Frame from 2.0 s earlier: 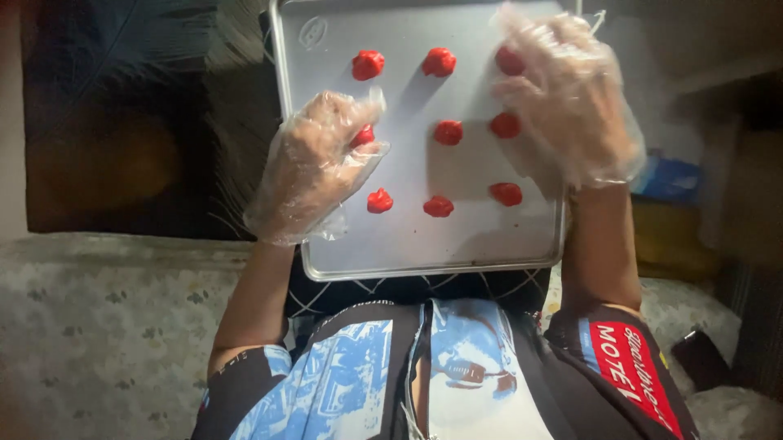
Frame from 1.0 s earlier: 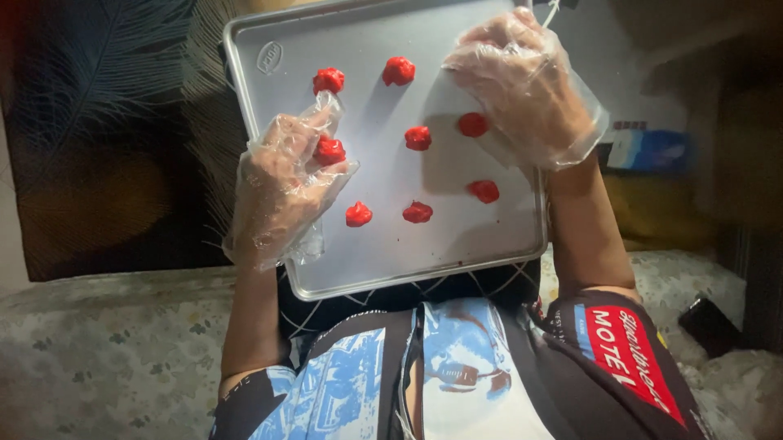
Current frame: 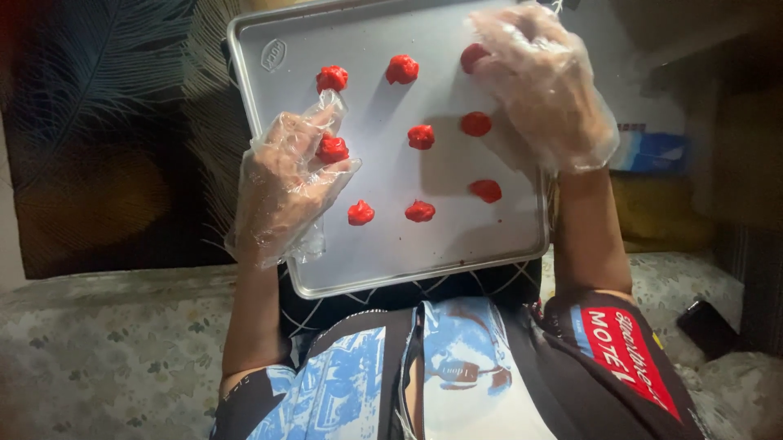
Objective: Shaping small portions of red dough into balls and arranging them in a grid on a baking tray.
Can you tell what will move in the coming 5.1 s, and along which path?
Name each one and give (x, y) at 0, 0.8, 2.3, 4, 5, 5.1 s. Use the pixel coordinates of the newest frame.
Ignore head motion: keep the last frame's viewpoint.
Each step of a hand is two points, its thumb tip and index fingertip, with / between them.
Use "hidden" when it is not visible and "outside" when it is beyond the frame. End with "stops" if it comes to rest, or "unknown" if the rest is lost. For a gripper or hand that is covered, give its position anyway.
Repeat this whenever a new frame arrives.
right hand: (471, 56)/(471, 29) (476, 68)/(473, 37) (503, 84)/(482, 48) (484, 60)/(510, 30) (487, 93)/(473, 74) (488, 90)/(476, 76)

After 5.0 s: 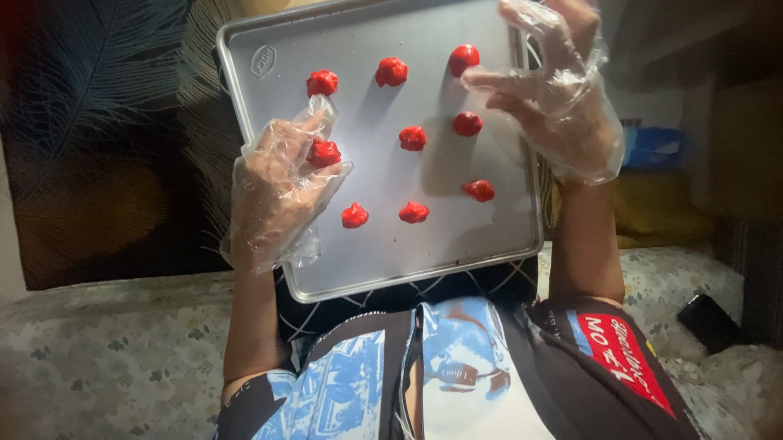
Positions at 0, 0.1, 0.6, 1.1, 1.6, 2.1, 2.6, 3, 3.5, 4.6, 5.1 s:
right hand: (477, 94)/(462, 75) (479, 90)/(466, 77) (497, 81)/(473, 52) (488, 34)/(462, 44) (478, 32)/(461, 52) (510, 87)/(490, 56) (512, 98)/(497, 53) (488, 65)/(476, 52) (494, 79)/(478, 68) (463, 80)/(471, 44) (443, 59)/(459, 62)

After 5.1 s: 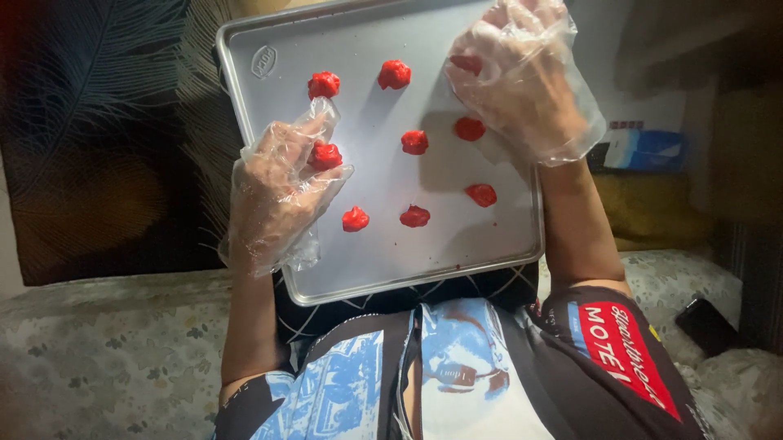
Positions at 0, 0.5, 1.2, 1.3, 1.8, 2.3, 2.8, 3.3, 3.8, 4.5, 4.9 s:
right hand: (448, 58)/(464, 61) (464, 64)/(454, 59) (471, 58)/(473, 43) (476, 56)/(476, 45) (455, 67)/(459, 35) (467, 64)/(460, 35) (443, 82)/(443, 69) (469, 59)/(475, 55) (460, 56)/(459, 63) (463, 65)/(458, 50) (476, 132)/(453, 123)

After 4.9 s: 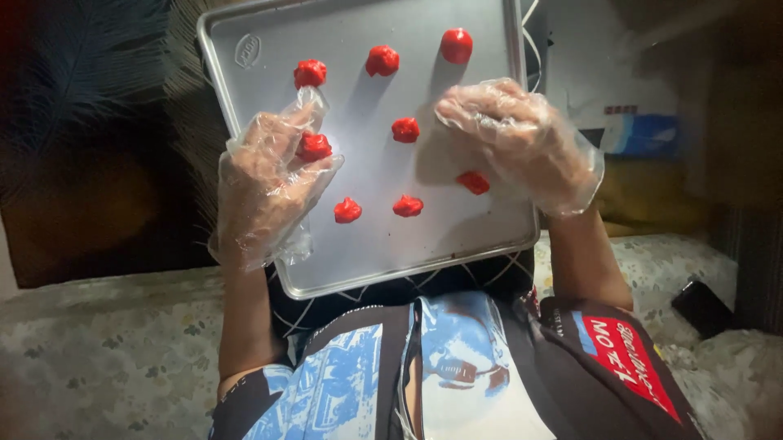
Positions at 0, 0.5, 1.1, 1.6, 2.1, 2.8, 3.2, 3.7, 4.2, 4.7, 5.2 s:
right hand: (466, 119)/(442, 109) (453, 124)/(443, 93) (451, 103)/(465, 106) (446, 110)/(451, 108) (496, 67)/(486, 64) (474, 118)/(478, 95) (473, 111)/(463, 96) (477, 103)/(492, 95) (458, 112)/(453, 101) (466, 118)/(454, 107) (455, 107)/(459, 105)

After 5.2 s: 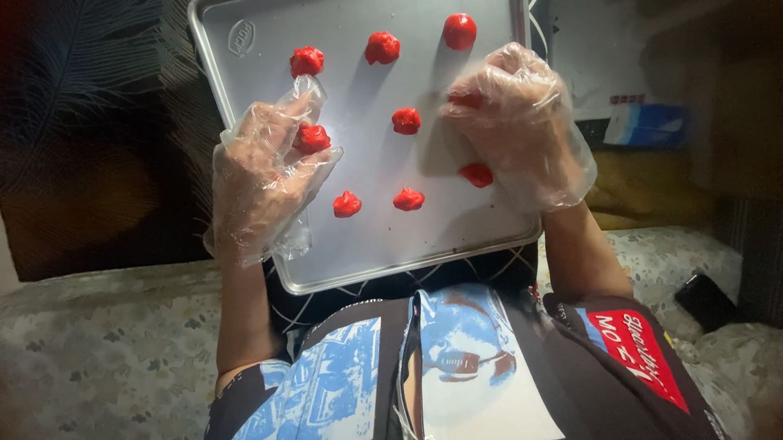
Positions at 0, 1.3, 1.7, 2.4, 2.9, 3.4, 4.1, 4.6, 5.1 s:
right hand: (458, 99)/(462, 97) (458, 115)/(449, 102) (447, 101)/(447, 102) (474, 96)/(472, 75) (486, 108)/(476, 79) (495, 124)/(490, 82) (470, 107)/(460, 94) (481, 117)/(471, 68) (477, 93)/(481, 72)

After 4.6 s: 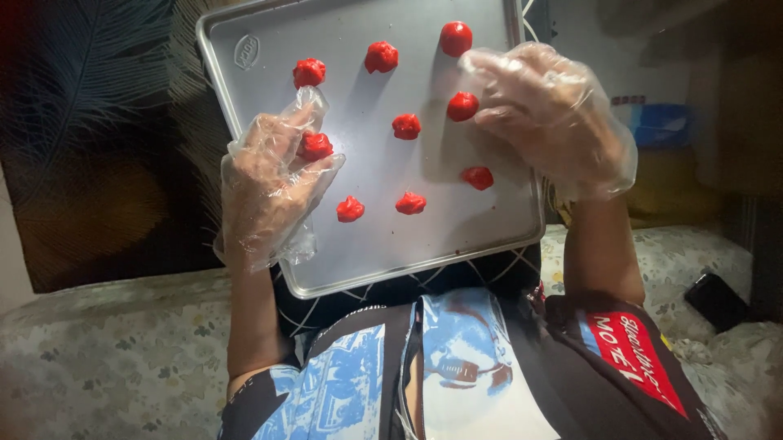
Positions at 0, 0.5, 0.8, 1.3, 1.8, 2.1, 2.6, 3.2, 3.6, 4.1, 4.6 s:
right hand: (476, 122)/(464, 74) (471, 98)/(474, 78) (456, 87)/(467, 102) (476, 108)/(472, 82) (483, 95)/(477, 100) (478, 103)/(468, 112) (446, 104)/(451, 104) (470, 103)/(468, 93) (473, 89)/(466, 92) (454, 123)/(445, 98) (474, 104)/(451, 90)

